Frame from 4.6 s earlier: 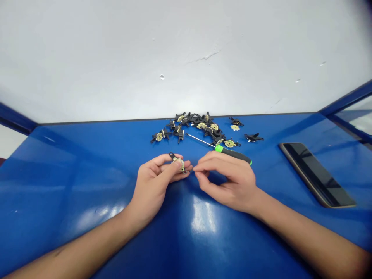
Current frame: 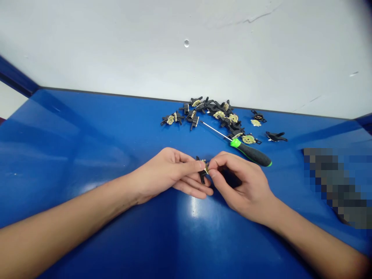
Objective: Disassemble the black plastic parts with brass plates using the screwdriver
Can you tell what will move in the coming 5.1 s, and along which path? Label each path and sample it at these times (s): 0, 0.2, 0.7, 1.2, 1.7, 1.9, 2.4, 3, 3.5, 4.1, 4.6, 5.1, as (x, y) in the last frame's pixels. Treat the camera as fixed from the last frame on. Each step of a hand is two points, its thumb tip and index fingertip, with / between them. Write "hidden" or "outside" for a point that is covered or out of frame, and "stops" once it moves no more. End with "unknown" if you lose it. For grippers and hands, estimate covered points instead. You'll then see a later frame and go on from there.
black plastic part with brass plate: (203, 169) (202, 169) (202, 171) (202, 171) (201, 169) (200, 168) (202, 170) (204, 175) (207, 182) stops
left hand: (215, 164)/(211, 180) (216, 162)/(211, 178) (225, 172)/(207, 180) (212, 179)/(209, 182) (210, 176)/(211, 179) (209, 178)/(210, 177) (210, 183)/(209, 182) (218, 180)/(215, 182) (211, 193)/(226, 190) (213, 191)/(218, 197) (213, 193)/(216, 198) (215, 195)/(213, 196)
right hand: (212, 172)/(211, 177) (212, 171)/(209, 176) (213, 183)/(207, 182) (209, 186)/(213, 193) (202, 184)/(206, 183) (204, 187)/(203, 184) (210, 189)/(211, 195) (208, 177)/(209, 168) (213, 189)/(213, 183) (218, 186)/(214, 184) stops

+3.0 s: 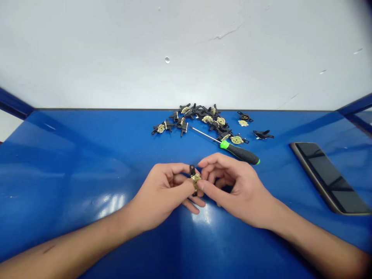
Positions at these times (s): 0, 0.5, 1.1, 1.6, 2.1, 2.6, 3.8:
black plastic part with brass plate: (194, 179) (198, 186) (199, 184) (200, 184) (200, 184) (199, 182) (171, 149)
green and black screwdriver: (228, 146) (228, 146) (228, 146) (228, 146) (228, 146) (228, 146) (237, 147)
left hand: (207, 183)/(206, 185) (202, 196)/(216, 192) (204, 194)/(210, 200) (203, 196)/(208, 200) (206, 197)/(205, 199) (205, 199)/(203, 203) (183, 150)/(180, 158)
right hand: (199, 180)/(200, 172) (203, 192)/(203, 186) (208, 188)/(202, 188) (208, 187)/(204, 187) (208, 186)/(204, 186) (205, 185)/(204, 186) (238, 154)/(232, 139)

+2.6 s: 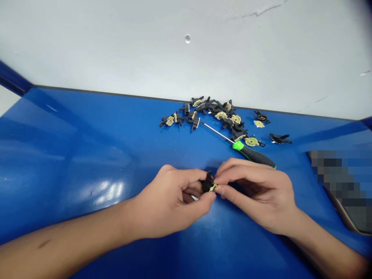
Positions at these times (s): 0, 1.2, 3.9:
black plastic part with brass plate: (209, 184) (180, 145) (186, 152)
green and black screwdriver: (241, 147) (259, 150) hidden
left hand: (216, 204)/(213, 208) (194, 147)/(189, 155) (190, 159)/(186, 171)
right hand: (217, 189)/(216, 190) (258, 158)/(253, 140) unknown

